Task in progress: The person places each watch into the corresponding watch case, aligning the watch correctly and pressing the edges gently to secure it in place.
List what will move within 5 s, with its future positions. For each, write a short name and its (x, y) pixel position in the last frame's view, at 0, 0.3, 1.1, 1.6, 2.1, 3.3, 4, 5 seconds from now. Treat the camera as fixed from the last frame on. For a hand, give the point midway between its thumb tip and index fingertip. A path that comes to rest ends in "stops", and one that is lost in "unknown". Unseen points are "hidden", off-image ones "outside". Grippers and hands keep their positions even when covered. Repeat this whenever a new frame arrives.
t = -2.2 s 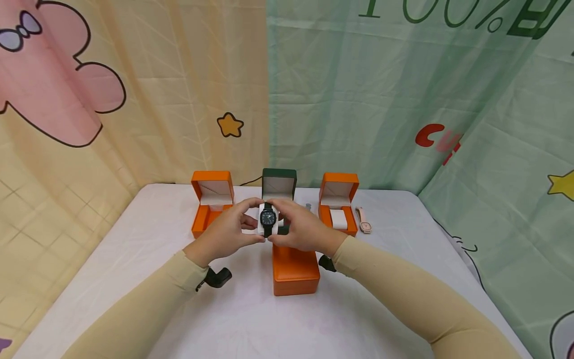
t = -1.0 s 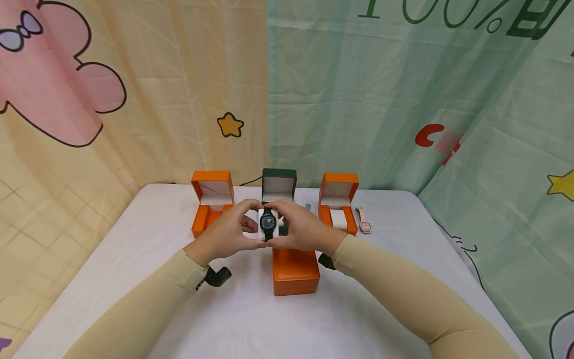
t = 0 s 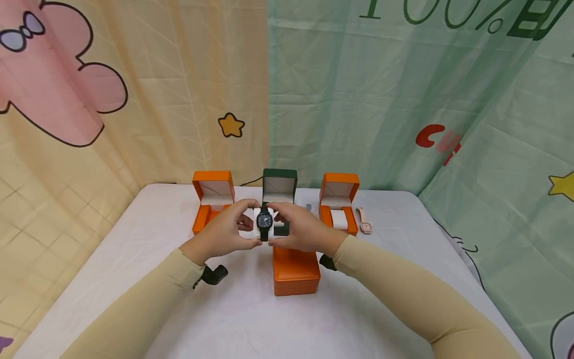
black watch on a white cushion: (265, 222) (261, 219) (242, 211) (232, 210) (220, 209) (211, 213) stops
left hand: (259, 226) (256, 224) (237, 215) (226, 212) (214, 211) (205, 217) stops
right hand: (264, 225) (261, 224) (247, 215) (236, 213) (225, 215) (216, 223) stops

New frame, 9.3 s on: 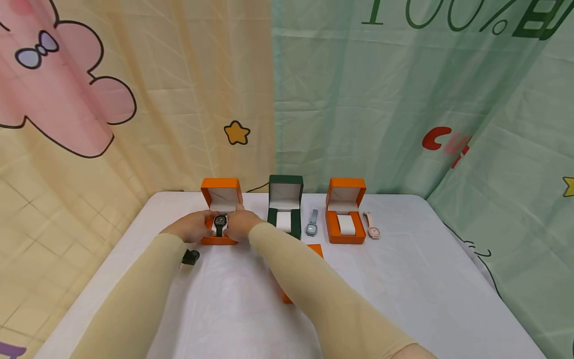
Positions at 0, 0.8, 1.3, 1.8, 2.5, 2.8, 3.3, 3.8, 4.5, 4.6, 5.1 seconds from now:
left hand: (212, 226) (212, 227) (213, 226) (210, 220) (201, 177) (204, 179) (203, 181) (204, 184) (203, 187) (204, 187) (203, 192)
right hand: (224, 231) (225, 231) (225, 229) (230, 226) (230, 185) (231, 181) (230, 182) (230, 184) (229, 187) stops

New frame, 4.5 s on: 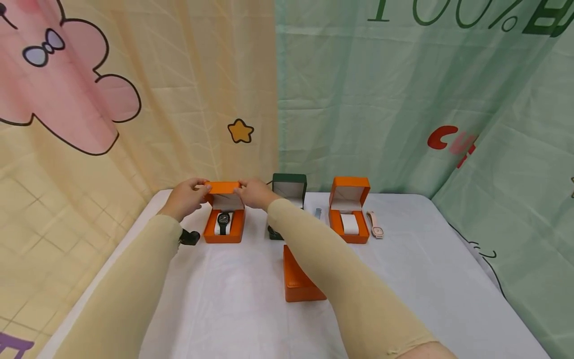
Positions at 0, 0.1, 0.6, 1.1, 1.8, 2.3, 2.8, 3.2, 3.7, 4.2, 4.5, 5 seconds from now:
left hand: (207, 185) (207, 185) (207, 190) (206, 193) (206, 200) (206, 203) (205, 207) (205, 210) (205, 214) (205, 218) (205, 223) (205, 225)
right hand: (233, 185) (233, 185) (230, 188) (229, 193) (228, 201) (227, 204) (227, 208) (227, 210) (228, 215) (228, 219) stops

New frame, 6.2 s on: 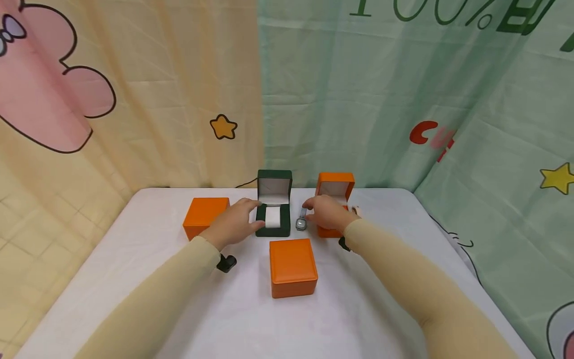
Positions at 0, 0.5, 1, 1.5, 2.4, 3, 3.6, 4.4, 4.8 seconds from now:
right hand: (302, 215) (301, 225) (302, 230) (301, 228) (300, 229) (300, 229) (301, 229) (298, 226) (295, 225)

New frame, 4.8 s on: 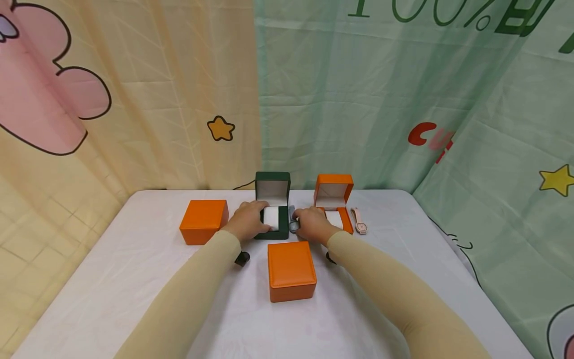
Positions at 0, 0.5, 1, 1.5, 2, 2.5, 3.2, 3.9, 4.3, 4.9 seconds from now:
silver-blue watch: (294, 225) (293, 225) (293, 225) (295, 225) (296, 224) (297, 217) (289, 208) (287, 205) stops
right hand: (294, 227) (293, 228) (292, 228) (293, 228) (293, 227) (292, 220) (286, 211) (284, 207) stops

